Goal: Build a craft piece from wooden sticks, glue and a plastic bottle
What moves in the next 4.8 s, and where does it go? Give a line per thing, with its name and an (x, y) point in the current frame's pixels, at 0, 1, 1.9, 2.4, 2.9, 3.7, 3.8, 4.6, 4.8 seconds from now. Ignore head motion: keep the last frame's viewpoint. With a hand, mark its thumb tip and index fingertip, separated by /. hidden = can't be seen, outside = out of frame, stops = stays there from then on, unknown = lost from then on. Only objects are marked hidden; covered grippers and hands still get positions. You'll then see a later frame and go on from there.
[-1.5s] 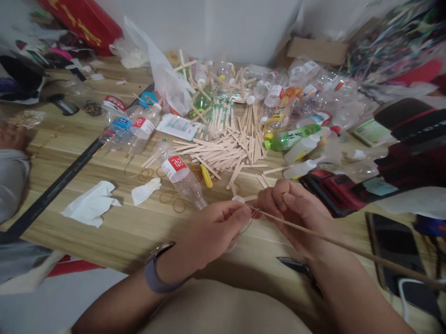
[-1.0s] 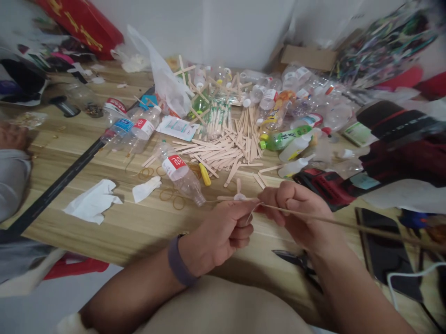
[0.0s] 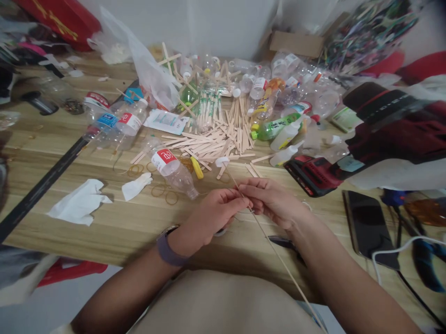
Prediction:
long wooden skewer with white bottle cap and stick propeller: (261, 226) (275, 200) (246, 191) (230, 195) (221, 194) (222, 194) (223, 194) (225, 199) (222, 202)
thin white string: (258, 193) (272, 171) (257, 170) (244, 173) (223, 201) hidden hidden (233, 211) hidden
left hand: (254, 199)/(254, 212) (210, 167)/(218, 171) (191, 170)/(193, 189) (229, 195)/(231, 197) (224, 192)/(225, 195) (221, 196)/(222, 202) (222, 197)/(223, 203) (227, 202)/(223, 208) (225, 203)/(220, 209)
right hand: (236, 186)/(244, 197) (270, 151)/(271, 156) (264, 153)/(265, 159) (249, 165)/(251, 172) (221, 201)/(214, 200) (227, 207)/(220, 216) (224, 205)/(221, 208) (251, 178)/(241, 181) (218, 217)/(213, 214)

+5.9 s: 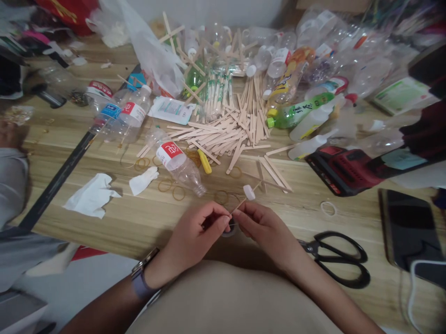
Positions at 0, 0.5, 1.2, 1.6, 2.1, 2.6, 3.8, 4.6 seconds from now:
long wooden skewer with white bottle cap and stick propeller: (232, 214) (226, 208) (216, 225) (215, 227) (215, 230) (224, 221) (211, 227) (231, 233)
thin white string: hidden hidden (226, 205) (230, 203) (227, 218) (229, 210) (234, 220) (235, 228)
left hand: (227, 217)/(229, 225) (224, 213)/(227, 219) (228, 214)/(225, 223) (229, 213)/(225, 219) (228, 220)/(221, 219) (219, 217)/(228, 221) (221, 208)/(218, 217) (233, 222)/(232, 237)
right hand: (232, 210)/(236, 225) (242, 216)/(239, 226) (236, 191)/(228, 184) (234, 218)/(233, 224) (231, 226)/(233, 233) (233, 204)/(226, 206) (252, 234)/(253, 245) (247, 225)/(250, 244)

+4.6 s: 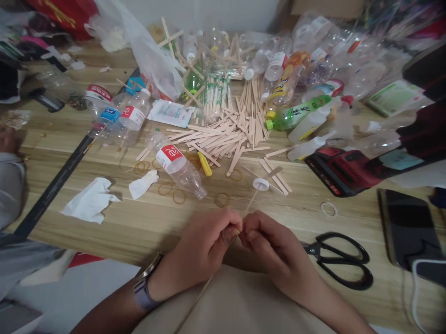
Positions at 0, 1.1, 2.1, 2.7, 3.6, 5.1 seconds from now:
long wooden skewer with white bottle cap and stick propeller: (233, 237) (216, 242) (231, 240) (233, 249) (228, 249) (216, 268)
thin white string: (237, 232) (221, 231) (235, 223) (242, 229) (252, 212) (234, 227)
left hand: (235, 226)/(234, 241) (228, 214)/(221, 225) (238, 233)/(240, 228) (240, 241)/(238, 231) (234, 242)/(237, 229) (234, 245)/(237, 255)
right hand: (250, 228)/(253, 248) (254, 227)/(255, 246) (238, 227)/(237, 238) (225, 241)/(231, 258) (277, 235)/(280, 258) (243, 226)/(247, 246)

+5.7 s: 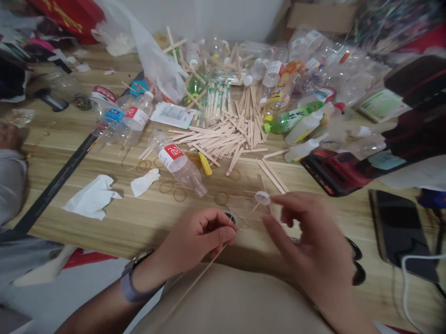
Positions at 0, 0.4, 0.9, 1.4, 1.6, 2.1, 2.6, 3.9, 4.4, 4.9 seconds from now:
long wooden skewer with white bottle cap and stick propeller: (223, 247) (224, 249) (226, 248) (226, 246) (222, 254) (230, 247) (234, 250) (236, 259) (235, 265) (218, 242)
thin white string: (238, 221) (233, 223) (232, 227) (237, 223) (237, 223) (237, 224) (237, 238) (237, 245) (241, 240) (246, 221)
left hand: (236, 230)/(231, 235) (237, 231)/(230, 238) (238, 238)/(223, 233) (227, 231)/(230, 238) (230, 231)/(238, 236) (230, 232)/(240, 235) (233, 221)/(223, 229) (236, 239)/(231, 241) (243, 235)/(234, 243) (241, 214)/(239, 220)
right hand: (267, 217)/(264, 210) (241, 226)/(232, 229) (241, 242)/(236, 249) (253, 214)/(243, 211) (240, 224)/(232, 229) (249, 233)/(241, 241) (261, 245)/(264, 259) (258, 243)/(264, 262) (264, 243)/(270, 263) (265, 237)/(268, 252)

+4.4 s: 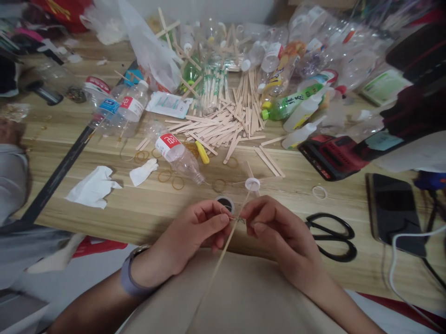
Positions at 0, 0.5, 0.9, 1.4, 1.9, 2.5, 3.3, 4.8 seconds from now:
long wooden skewer with white bottle cap and stick propeller: (229, 241) (212, 220) (218, 223) (222, 235) (221, 235) (227, 239) stops
thin white string: (235, 219) (239, 202) (240, 206) (235, 227) (240, 227) (239, 226) (242, 235) (243, 221)
left hand: (236, 214)/(228, 222) (234, 194)/(232, 201) (239, 193)/(237, 199) (236, 214)/(232, 216) (238, 219)/(232, 213) (241, 224)/(242, 206) (242, 227)/(239, 230) (247, 225)/(236, 221)
right hand: (256, 221)/(261, 238) (258, 215)/(260, 228) (254, 209)/(259, 225) (246, 210)/(244, 220) (242, 212)/(237, 219) (246, 207)/(231, 207) (235, 209)/(235, 219) (247, 211)/(240, 214)

